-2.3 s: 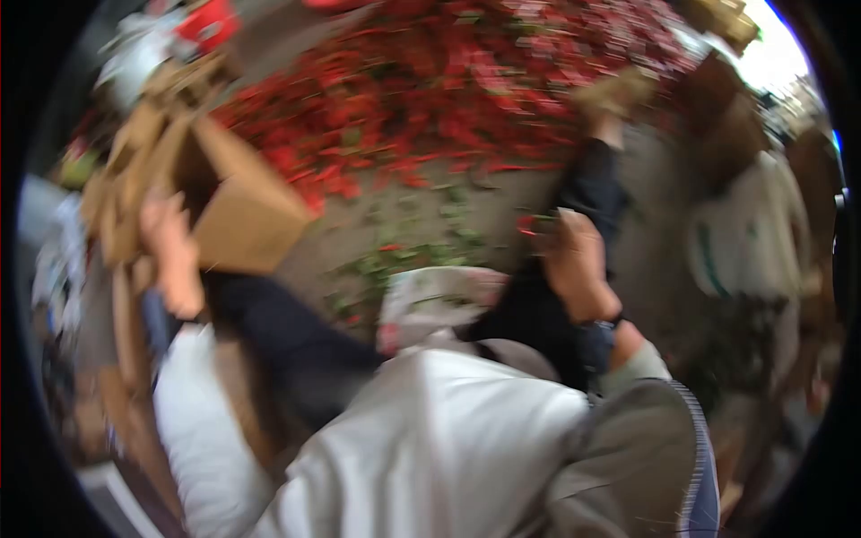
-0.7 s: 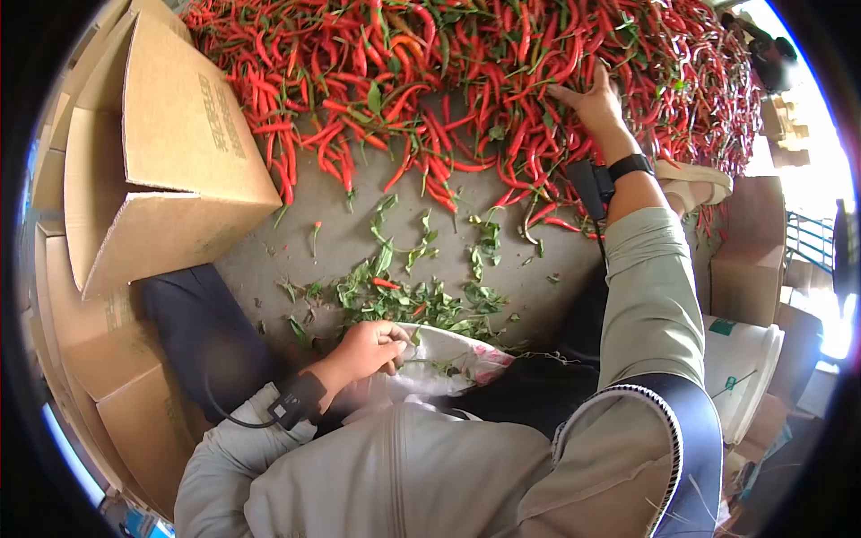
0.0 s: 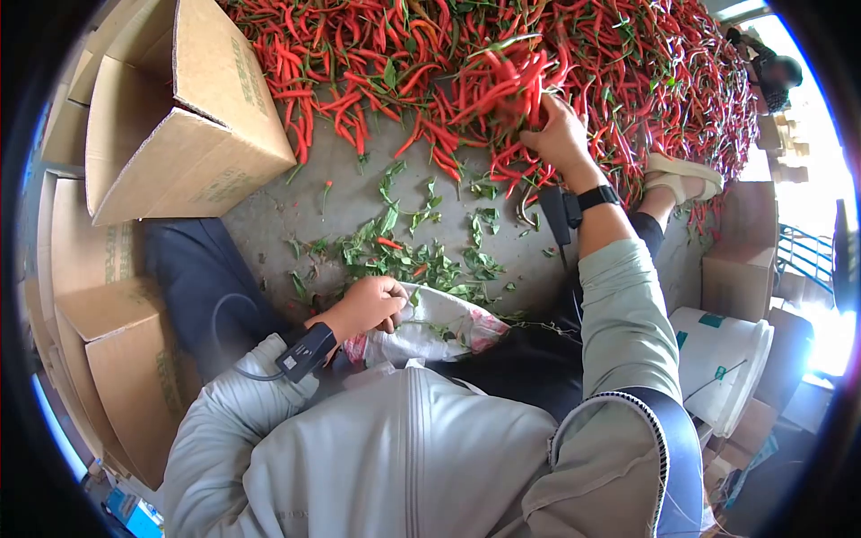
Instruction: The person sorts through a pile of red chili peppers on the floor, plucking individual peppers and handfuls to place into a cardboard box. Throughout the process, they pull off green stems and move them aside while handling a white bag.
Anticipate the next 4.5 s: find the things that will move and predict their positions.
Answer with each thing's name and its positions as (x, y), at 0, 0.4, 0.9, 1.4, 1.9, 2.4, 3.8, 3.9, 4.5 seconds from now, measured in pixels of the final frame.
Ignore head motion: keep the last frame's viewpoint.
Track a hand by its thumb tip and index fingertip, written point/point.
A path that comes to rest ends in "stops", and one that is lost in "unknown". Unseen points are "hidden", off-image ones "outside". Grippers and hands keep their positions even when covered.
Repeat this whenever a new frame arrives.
handful of red chili peppers: (503, 86) (466, 133) (459, 119) (430, 176) (431, 211) (441, 223) hidden hidden hidden
left hand: (403, 303)/(405, 302) (401, 304)/(405, 302) (404, 300)/(406, 302) (404, 300)/(406, 302) (403, 299)/(405, 300) (411, 302)/(406, 300) (442, 329)/(455, 306) (437, 331)/(451, 311) (425, 352)/(440, 337)
right hand: (524, 136)/(537, 96) (510, 154)/(506, 117) (469, 148)/(500, 105) (446, 184)/(435, 149) (482, 229)/(480, 187) (503, 304)/(505, 291) (520, 245)/(517, 234) (534, 241)/(532, 230) (644, 308)/(641, 298)

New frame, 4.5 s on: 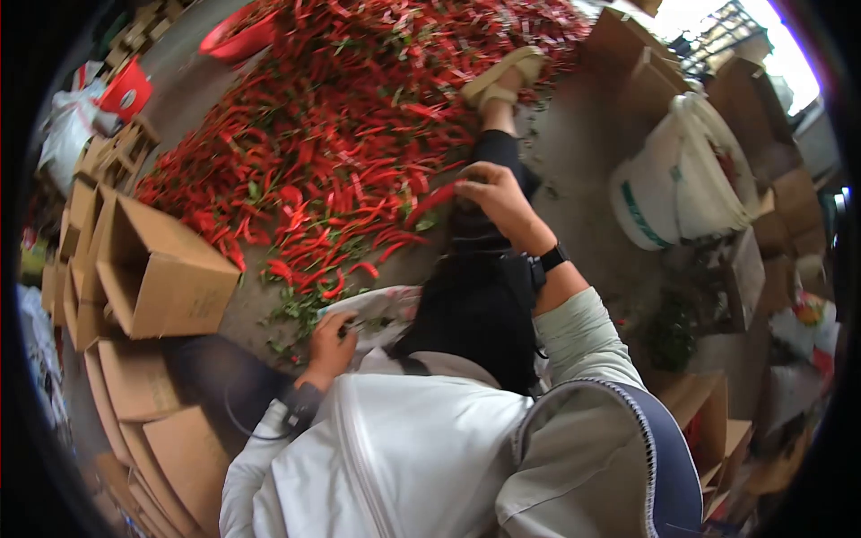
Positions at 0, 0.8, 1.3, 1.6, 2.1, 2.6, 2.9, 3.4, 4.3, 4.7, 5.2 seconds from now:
bunch of red chili peppers: hidden hidden (333, 276) (330, 273) (324, 269) (332, 279) (332, 278) (295, 276) (316, 284) (310, 284) hidden
bunch of red chili peppers: hidden hidden (380, 252) (377, 238) (401, 215) (393, 214) (434, 206) (403, 216) (378, 268) (375, 239) (383, 227)
left hand: (352, 333)/(355, 317) (339, 317)/(342, 302) (328, 273)/(329, 263) (366, 273)/(371, 266) (317, 252)/(319, 246) (339, 284)/(330, 278) (335, 284)/(330, 279) (277, 263)/(282, 258) (301, 251)/(312, 258) (277, 261)/(291, 275) (332, 273)/(336, 262)
right hand: (461, 184)/(461, 181) (451, 144)/(452, 137) (387, 246)/(387, 240) (390, 250)/(384, 246) (390, 202)/(386, 201) (397, 235)/(394, 229) (423, 185)/(416, 179) (407, 235)/(411, 230) (360, 236)/(352, 243) (383, 239)/(383, 236) (387, 235)/(386, 225)

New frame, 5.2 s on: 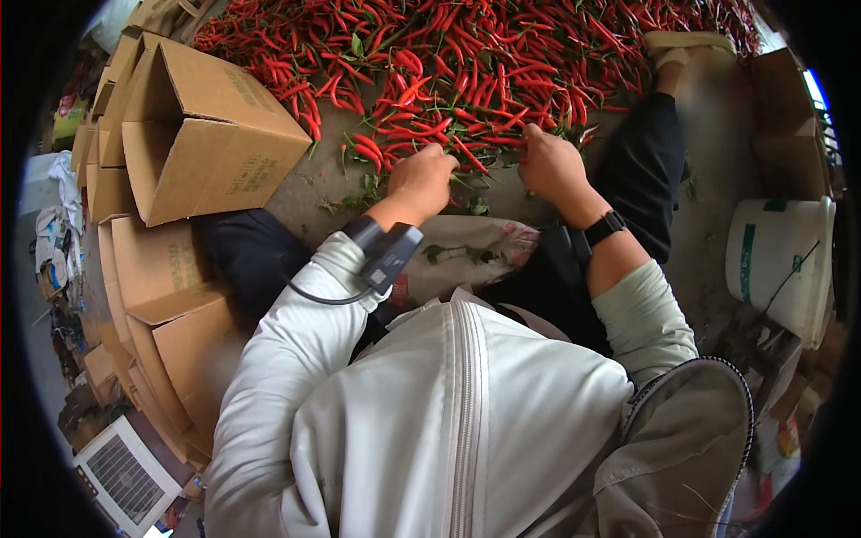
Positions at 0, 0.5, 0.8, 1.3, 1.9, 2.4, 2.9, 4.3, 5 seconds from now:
bunch of red chili peppers: hidden hidden hidden (420, 160) (456, 172) (443, 185) (445, 181) (348, 241) (418, 223)
bunch of red chili peppers: (527, 148) (512, 163) (488, 160) (519, 169) (509, 173) (532, 156) (539, 162) (511, 206) hidden
left hand: (444, 179)/(453, 166) (434, 181)/(441, 175) (428, 190)/(433, 175) (442, 144)/(437, 143) (486, 174)/(480, 164) (474, 188)/(467, 173) (467, 193)/(460, 182) (363, 256)/(375, 237) (444, 249)/(419, 200)
right hand: (530, 159)/(531, 147) (482, 150)/(492, 152) (481, 177)/(490, 163) (496, 141)/(493, 144) (471, 154)/(472, 132) (502, 151)/(499, 138) (515, 139)/(513, 141) (532, 161)/(507, 163) (440, 190)/(406, 185)

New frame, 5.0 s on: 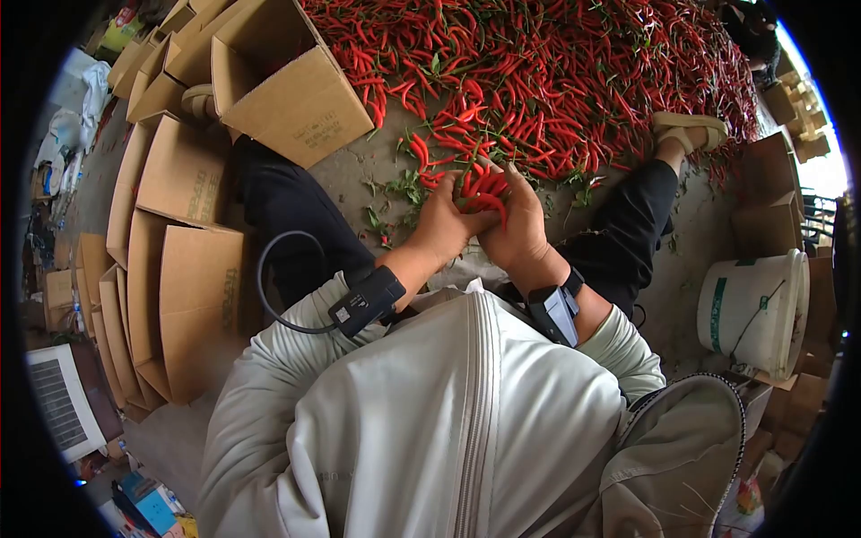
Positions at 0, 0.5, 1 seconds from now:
bunch of red chili peppers: (480, 191) (460, 181) (263, 25)
left hand: (494, 216)/(481, 178) (471, 201)/(465, 175) (268, 24)/(273, 19)
right hand: (507, 167)/(481, 159) (516, 161)/(475, 150) (543, 177)/(506, 168)

